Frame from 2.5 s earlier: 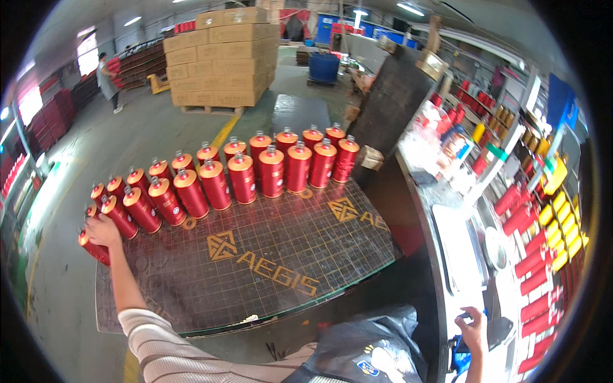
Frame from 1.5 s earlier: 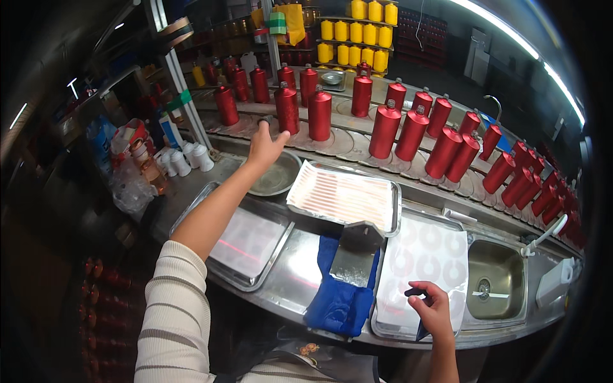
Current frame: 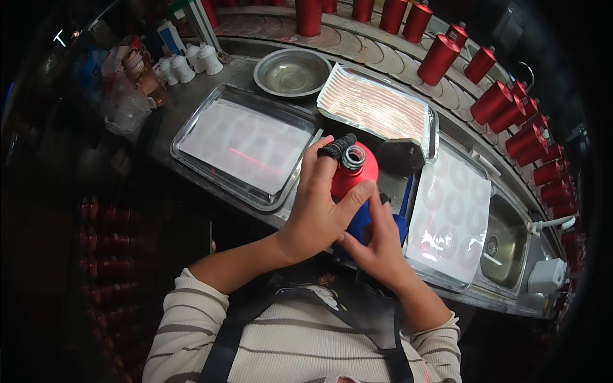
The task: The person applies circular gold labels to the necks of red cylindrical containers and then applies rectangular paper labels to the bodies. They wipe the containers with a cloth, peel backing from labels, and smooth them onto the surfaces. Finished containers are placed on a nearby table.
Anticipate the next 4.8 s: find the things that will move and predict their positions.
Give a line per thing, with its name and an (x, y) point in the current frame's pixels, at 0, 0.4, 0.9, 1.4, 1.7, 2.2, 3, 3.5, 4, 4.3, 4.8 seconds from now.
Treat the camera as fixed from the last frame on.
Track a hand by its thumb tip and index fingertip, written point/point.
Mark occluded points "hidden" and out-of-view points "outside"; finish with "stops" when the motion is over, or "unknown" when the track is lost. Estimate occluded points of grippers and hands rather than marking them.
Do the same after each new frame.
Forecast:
red cylindrical bottle: (352, 177) (333, 173) (335, 171) (330, 154) (331, 161) stops
white backing sheet: (450, 216) (450, 216) (450, 216) (450, 216) (450, 216) (444, 209) (448, 217) (461, 197) (478, 186) (498, 240) (445, 336)
dark blue scraper card: hidden hidden hidden (429, 276) (410, 257) (398, 245) (439, 258) (447, 252) (466, 258) (485, 302) (438, 360)
left hand: (366, 188)/(344, 148) (314, 207)/(303, 127) (337, 211)/(328, 135) (329, 202)/(306, 151) (308, 196)/(290, 148) (307, 178)/(283, 132) (298, 165)/(284, 132) (281, 147)/(277, 136) (275, 143)/(274, 136) (276, 136)/(275, 133) (262, 135)/(260, 125)
right hand: (343, 236)/(372, 177) (335, 217)/(341, 155) (352, 218)/(367, 178) (423, 241)/(427, 229) (406, 220)/(411, 214) (400, 217)/(411, 215) (444, 220)/(443, 223) (447, 217)/(474, 212) (484, 228)/(485, 225) (507, 270)/(519, 258) (456, 350)/(462, 348)

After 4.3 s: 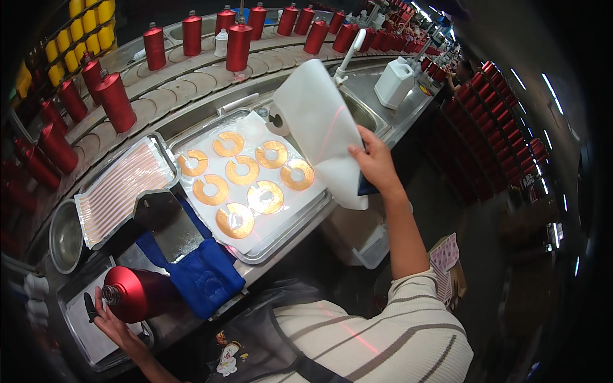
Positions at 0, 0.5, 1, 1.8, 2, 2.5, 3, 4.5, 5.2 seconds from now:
white backing sheet: (322, 129) (384, 208) (381, 210) hidden hidden hidden hidden hidden hidden
gold ring label: hidden hidden hidden (307, 150) (312, 139) (326, 135) (310, 123) (170, 282) (148, 281)
dark blue scraper card: (366, 184) (403, 227) (396, 219) (329, 169) (336, 152) (342, 146) (338, 141) (232, 299) (179, 264)
left hand: (108, 310)/(107, 304) (104, 318)/(98, 308) (103, 318)/(99, 311) (106, 324)/(97, 313) (107, 320)/(95, 308) (113, 321)/(98, 310) (181, 312)/(111, 283) (176, 320)/(167, 308) (129, 307)/(104, 284)
right hand: (349, 147)/(348, 126) (404, 207)/(404, 200) (395, 198)/(400, 200) (304, 148)/(307, 151) (320, 126)/(317, 136) (328, 138)/(330, 142) (318, 117)/(316, 115) (176, 284)/(167, 271) (131, 250)/(115, 223)

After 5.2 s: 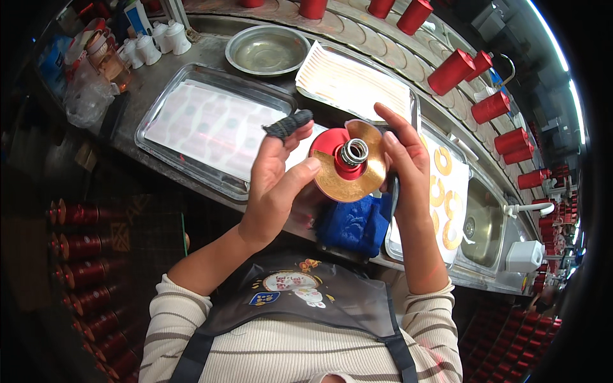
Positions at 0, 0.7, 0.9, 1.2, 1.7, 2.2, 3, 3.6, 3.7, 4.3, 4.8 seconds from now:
gold ring label: (356, 172) (352, 174) (352, 174) (354, 176) (354, 175) (351, 175) (348, 175) (344, 175) stops
dark blue scraper card: (394, 196) (391, 202) (390, 204) (389, 206) (386, 196) (383, 211) hidden hidden hidden hidden hidden
left hand: (315, 163)/(306, 119) (331, 184)/(322, 129) (327, 178)/(320, 126) (334, 188)/(327, 131) (341, 180)/(328, 135) (332, 177)/(327, 131) (331, 174)/(327, 130) (330, 179)/(322, 129) (331, 181)/(322, 129) (333, 180)/(322, 129) (329, 168)/(323, 129)
right hand: (381, 142)/(379, 109) (366, 171)/(379, 117) (358, 178)/(380, 115) (370, 163)/(370, 116) (372, 143)/(375, 105) (367, 174)/(380, 114) (363, 178)/(377, 117) (358, 182)/(368, 122) (358, 181)/(368, 121) (360, 179)/(371, 120) (364, 171)/(364, 121)

